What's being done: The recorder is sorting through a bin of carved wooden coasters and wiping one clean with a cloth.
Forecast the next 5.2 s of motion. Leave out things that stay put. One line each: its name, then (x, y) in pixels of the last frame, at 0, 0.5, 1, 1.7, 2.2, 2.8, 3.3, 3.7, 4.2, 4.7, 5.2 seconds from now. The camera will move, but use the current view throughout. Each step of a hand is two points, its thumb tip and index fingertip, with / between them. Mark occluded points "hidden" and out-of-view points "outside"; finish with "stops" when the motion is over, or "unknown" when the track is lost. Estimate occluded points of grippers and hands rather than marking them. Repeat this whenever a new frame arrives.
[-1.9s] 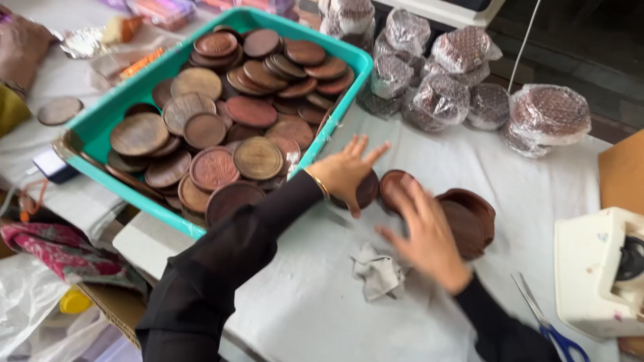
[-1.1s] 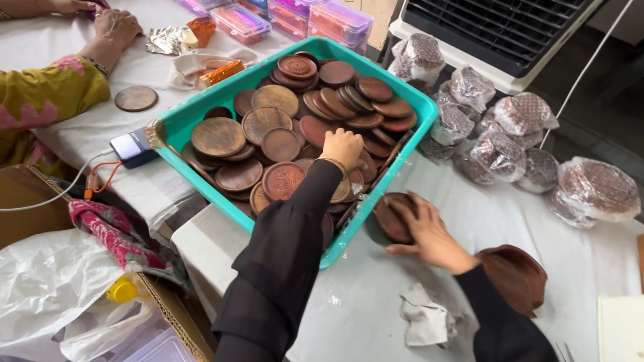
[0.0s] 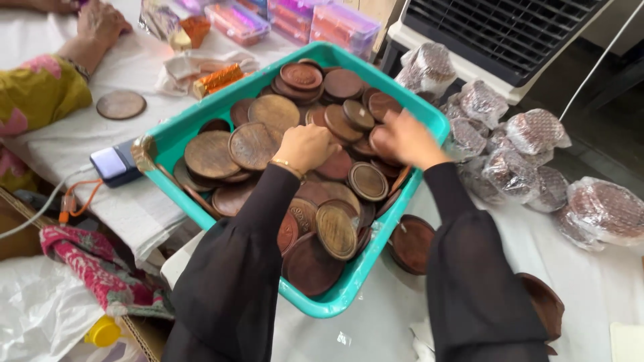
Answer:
brown coaster with carved centre: hidden hidden hidden hidden (478, 204) (426, 235) (426, 235) hidden hidden hidden hidden
plain brown rimmed coaster: hidden (351, 214) (351, 214) (351, 214) (351, 214) (352, 193) (463, 197) (423, 234) stops
reddish-brown coaster: hidden hidden (406, 145) (422, 251) (422, 251) (422, 251) (422, 251) hidden hidden hidden hidden
orange-red coaster: hidden (408, 137) (408, 137) (408, 137) (408, 137) (408, 137) (408, 137) (408, 137) (408, 137) (362, 145) (385, 150)
left hand: (335, 154)/(327, 149) (339, 97)/(325, 107) (352, 122)/(341, 121) (368, 148)/(365, 141) (390, 139)/(386, 123) (369, 206)/(369, 189) (375, 132)/(365, 119) (373, 121)/(364, 117) (351, 99)/(352, 83) (355, 100)/(354, 82) (363, 106)/(362, 90)
right hand: (378, 143)/(384, 118) (319, 179)/(318, 135) (421, 138)/(416, 129) (424, 231)/(446, 211) (488, 197)/(489, 171) (451, 195)/(462, 172) (472, 183)/(466, 166) (445, 207)/(449, 200) (361, 149)/(372, 131) (370, 148)/(371, 124) (377, 151)/(381, 127)

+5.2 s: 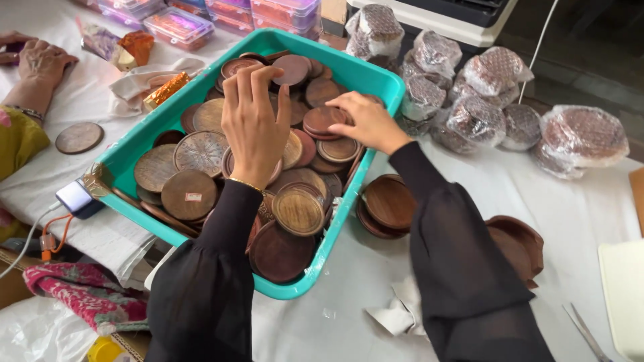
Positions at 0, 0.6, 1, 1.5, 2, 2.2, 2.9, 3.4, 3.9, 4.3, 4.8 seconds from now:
small dark reddish coaster: (326, 121) (410, 84) (406, 168) (421, 167) (366, 97) stops
orange-red coaster: (324, 132) (324, 132) (324, 132) (324, 132) (332, 125) (322, 118) (410, 168) stops
small carved tan coaster: hidden (368, 108) (368, 108) (368, 108) hidden hidden hidden hidden (437, 129) (405, 163) (410, 162)
left hand: (286, 89)/(277, 73) (290, 91)/(282, 78) (291, 91)/(284, 79) (292, 90)/(286, 79) (298, 91)/(292, 79) (294, 91)/(288, 79) (294, 88)/(287, 76) (296, 88)/(290, 77) (297, 92)/(292, 84) stops
right hand: (330, 129)/(329, 103) (423, 84)/(412, 78) (415, 172)/(428, 149) (414, 166)/(434, 159) (327, 145)/(329, 109) (328, 136)/(332, 116) (419, 136)/(429, 122) (341, 102)/(347, 103) (460, 123)/(451, 122) (425, 130)/(430, 129) (414, 175)/(433, 161)

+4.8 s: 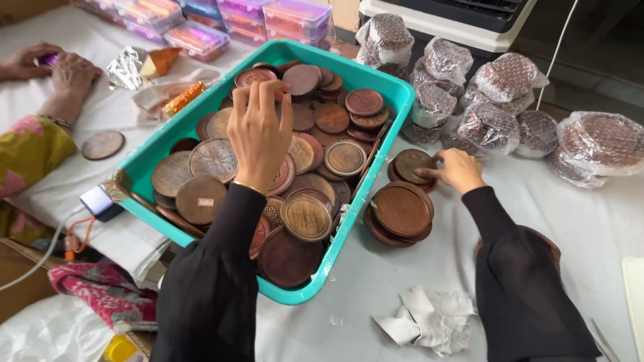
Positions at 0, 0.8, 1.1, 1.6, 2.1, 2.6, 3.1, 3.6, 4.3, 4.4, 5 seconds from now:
small carved tan coaster: (414, 165) (338, 119) hidden hidden hidden hidden hidden hidden hidden hidden hidden
large reddish wooden coaster: hidden hidden hidden hidden (317, 184) (328, 179) (391, 144) (413, 169) (404, 177) stops
left hand: (287, 96)/(283, 91) (275, 262)/(330, 205) (322, 127)/(332, 108) (283, 230)/(312, 171) (295, 188)/(295, 161) (319, 193)/(327, 169) (376, 124)/(368, 120) (409, 158)/(408, 156) (293, 237)/(299, 191) (282, 255)/(304, 184) (315, 211)/(326, 172)
right hand: (417, 179)/(437, 165) (441, 224)/(436, 192) (444, 333)/(430, 322) (403, 342)/(399, 319) (403, 341)/(398, 317) (401, 342)/(398, 325) (401, 351)/(398, 335) (405, 357)/(402, 340) (403, 352)/(397, 333) (402, 352)/(398, 333) (400, 346)/(395, 327)

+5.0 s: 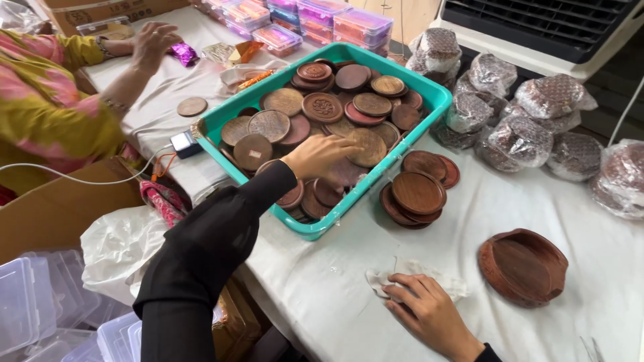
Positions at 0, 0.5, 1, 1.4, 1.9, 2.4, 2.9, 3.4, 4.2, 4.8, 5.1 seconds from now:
brown coaster with carved centre: hidden hidden hidden hidden (447, 215) (476, 181) (445, 152) (437, 152) (437, 152) (443, 154) (452, 173)
plain brown rimmed coaster: (418, 192) (418, 192) (418, 192) (405, 192) (506, 209) (506, 209) (506, 209) (506, 209) (506, 224) hidden hidden
dark maroon coaster: (342, 173) (359, 129) (386, 123) (436, 159) (454, 175) stops
left hand: (340, 181)/(355, 150) (348, 111)/(345, 103) (377, 125)/(371, 116) (442, 145)/(444, 133) (444, 197)/(454, 175) (457, 181)/(475, 169) (444, 174)/(436, 151) (399, 220)/(422, 195) (495, 223)/(509, 213) (448, 178)/(455, 157) (443, 153)/(429, 154)

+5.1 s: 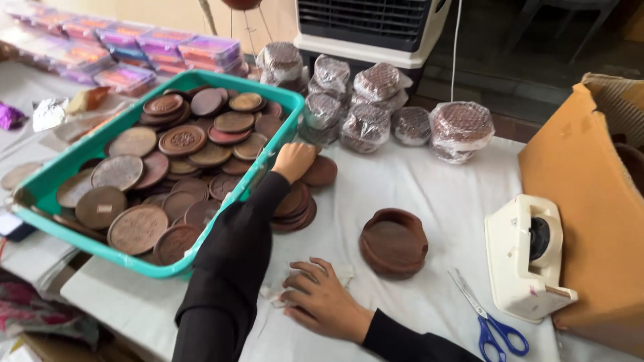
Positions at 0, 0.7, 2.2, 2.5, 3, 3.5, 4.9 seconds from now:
white wiping cloth: (307, 283) (391, 265) (383, 236) (402, 239) (432, 243) (423, 255) (427, 244)
wooden coaster holder: (393, 242) (409, 224) (438, 196) stops
brown coaster with carved centre: (318, 170) (347, 206) (378, 250) (403, 251) (381, 244) (393, 249) (375, 242)
left hand: (318, 152)/(307, 157) (324, 193)/(343, 190) (366, 232)/(390, 251) (367, 237)/(371, 219) (372, 237)/(374, 237) (368, 236)/(371, 230) (372, 231)/(367, 232)
right hand: (287, 312)/(287, 303) (397, 276)/(390, 269) (369, 270)/(384, 228) (395, 253)/(408, 241) (436, 243)/(447, 241) (386, 251)/(402, 244) (418, 247)/(427, 243)

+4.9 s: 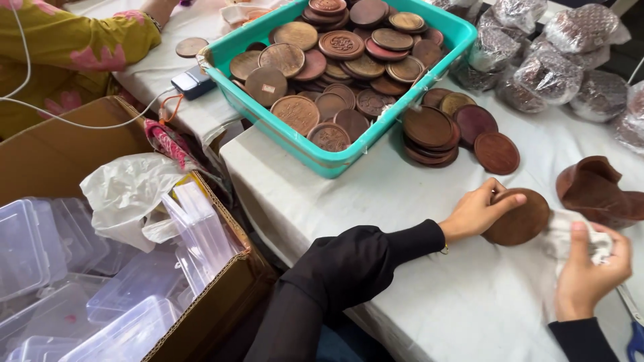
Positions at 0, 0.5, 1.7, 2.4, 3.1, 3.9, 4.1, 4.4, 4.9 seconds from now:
white wiping cloth: (578, 239) hidden (560, 249) hidden hidden (598, 229) (569, 203) (572, 253) (571, 242)
brown coaster with carved centre: (515, 216) (544, 229) (527, 224) (553, 229) (523, 221) (540, 218) (540, 221) (542, 232) (514, 234)
left hand: (525, 202)/(506, 204) (521, 196)/(521, 208) (524, 211)/(513, 183) (518, 202)/(525, 199) (515, 193)/(527, 202) (534, 204)/(528, 200) (530, 203)/(536, 210) (534, 219)/(520, 185) (513, 216)/(513, 208)
right hand: (576, 237)/(584, 237) (538, 234)/(555, 229) (521, 230)/(538, 233) (546, 230)/(563, 211) (503, 233)/(551, 200) (577, 212)/(610, 208) (523, 220)/(565, 192) (541, 233)/(560, 232) (561, 228)/(580, 227)

